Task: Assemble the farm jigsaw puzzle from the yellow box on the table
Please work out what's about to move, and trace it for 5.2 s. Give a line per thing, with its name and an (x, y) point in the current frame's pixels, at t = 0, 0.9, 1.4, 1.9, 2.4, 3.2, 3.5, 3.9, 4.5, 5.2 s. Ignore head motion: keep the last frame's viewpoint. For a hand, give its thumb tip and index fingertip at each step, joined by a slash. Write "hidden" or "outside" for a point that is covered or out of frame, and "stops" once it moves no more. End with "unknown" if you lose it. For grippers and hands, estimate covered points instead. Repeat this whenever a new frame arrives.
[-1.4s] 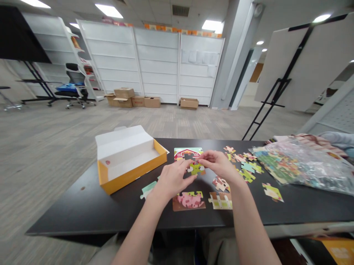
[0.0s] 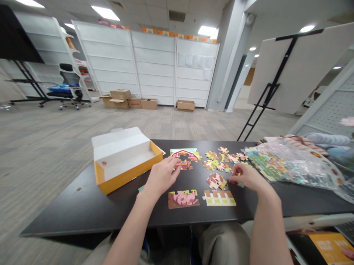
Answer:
red barn puzzle piece: (237, 181) (187, 161) (186, 152) (182, 156) (180, 158) (182, 157) stops
left hand: (179, 166)/(181, 163) (183, 167)/(184, 159) (177, 166)/(180, 159) (183, 176)/(180, 166) (183, 177)/(179, 166) (182, 177)/(179, 166) (182, 177)/(179, 167) (186, 168)/(184, 159) (188, 164)/(189, 158) (187, 166)/(186, 160)
right hand: (230, 177)/(233, 174) (193, 162)/(193, 161) (196, 154)/(197, 153) (188, 153)/(186, 153) (186, 156)/(185, 155) (188, 159)/(187, 157) (188, 160)/(186, 157) (193, 159)/(190, 157) (192, 159)/(190, 157) (223, 145)/(220, 144)

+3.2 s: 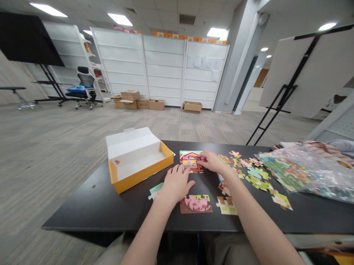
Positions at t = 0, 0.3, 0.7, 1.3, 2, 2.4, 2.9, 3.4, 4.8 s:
red and yellow-green puzzle piece: hidden hidden hidden hidden hidden (239, 173) (239, 173) (247, 162) (208, 172)
left hand: (193, 181)/(190, 169) (193, 180)/(190, 170) (197, 171)/(194, 162) (199, 167)/(199, 161) (198, 169)/(196, 162) (196, 170)/(196, 163) (192, 167)/(193, 165) (191, 173)/(193, 170) (200, 176)/(201, 176)
right hand: (198, 162)/(197, 159) (198, 163)/(196, 160) (203, 162)/(200, 160) (202, 162)/(200, 160) (236, 149)/(233, 148) (243, 166)/(242, 165) (238, 177)/(240, 174) (251, 163)/(250, 163) (220, 168)/(218, 168)

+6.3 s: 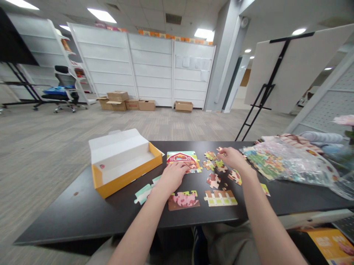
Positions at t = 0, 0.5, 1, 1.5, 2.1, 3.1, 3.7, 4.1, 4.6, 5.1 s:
brown and lime puzzle piece: (210, 155) (211, 155) (212, 160) (180, 175) (184, 179) stops
teal and green puzzle piece: (156, 180) (156, 180) (156, 180) (164, 180) (159, 182) (153, 181) (157, 181) stops
left hand: (185, 171)/(191, 171) (185, 170)/(189, 169) (182, 173)/(187, 170) (162, 181)/(165, 177) (162, 186)/(163, 181) (185, 182)/(185, 177) (154, 178)/(155, 176) (153, 183)/(154, 178) (153, 180)/(152, 176) (143, 202)/(144, 187)
right hand: (220, 156)/(221, 157) (212, 155)/(213, 152) (213, 158)/(214, 157) (186, 171)/(186, 170) (191, 175)/(188, 175) (192, 176)/(187, 174) (189, 182)/(185, 175) (190, 181)/(185, 175) stops

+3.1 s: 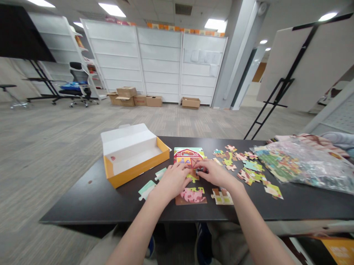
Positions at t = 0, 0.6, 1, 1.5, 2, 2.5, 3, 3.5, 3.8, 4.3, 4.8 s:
pale teal puzzle piece with red tab: (147, 190) (147, 190) (147, 190) (147, 190) (152, 189) (162, 180) (152, 185) (154, 183) (179, 174) (206, 161) (201, 162)
left hand: (191, 178)/(191, 173) (161, 172)/(162, 170) (160, 177)/(161, 173) (160, 174)/(159, 170) (151, 194)/(151, 180) (161, 187)/(162, 174) (148, 189)/(152, 179) (152, 189)/(154, 177) (175, 181)/(179, 162) (173, 175)/(174, 161) (163, 180)/(167, 169)
right hand: (198, 173)/(193, 170) (196, 178)/(191, 171) (197, 177)/(192, 171) (198, 177)/(193, 171) (199, 176)/(194, 171) (212, 164)/(209, 164) (236, 160)/(234, 160) (232, 160)/(230, 161) (209, 161)/(206, 165) (205, 160)/(205, 162) (202, 162)/(200, 156)

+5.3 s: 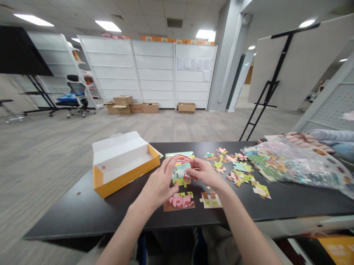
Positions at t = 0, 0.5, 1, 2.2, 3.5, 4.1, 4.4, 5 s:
pale teal puzzle piece with red tab: (182, 172) (205, 150) (210, 146) hidden (211, 147) stops
puzzle piece with blue figure: (210, 156) (210, 156) (210, 156) (209, 150) (191, 173) stops
left hand: (174, 180)/(178, 156) (183, 173)/(187, 156) (183, 169)/(186, 165) (188, 178)/(188, 173) (189, 182)/(188, 182) (194, 182)/(192, 176) stops
right hand: (184, 171)/(187, 167) (206, 149)/(207, 147) (213, 145)/(214, 145) (210, 153)/(213, 151) (198, 173)/(200, 171) (223, 166)/(224, 169) (231, 158)/(231, 161) (236, 153)/(236, 156)

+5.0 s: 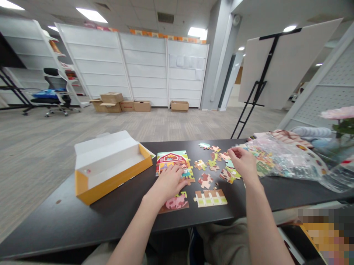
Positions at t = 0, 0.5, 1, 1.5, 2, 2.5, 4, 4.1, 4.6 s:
white fence puzzle section: (210, 198) (210, 198) (210, 198) (210, 198) (210, 198) (210, 199) (221, 195) stops
left hand: (187, 182)/(185, 175) (187, 181)/(185, 176) (185, 181)/(185, 177) (184, 181)/(183, 178) (185, 181)/(182, 179) (189, 213)/(187, 200) (184, 209)/(183, 204) (186, 208)/(183, 202) (185, 182)/(184, 173)
right hand: (229, 151)/(228, 154) (241, 154)/(241, 157) (240, 175)/(241, 168) (231, 173)/(231, 168) (219, 179)/(219, 175) (202, 204)/(198, 192) (234, 155)/(234, 154) (234, 153)/(234, 153) (231, 153)/(232, 153)

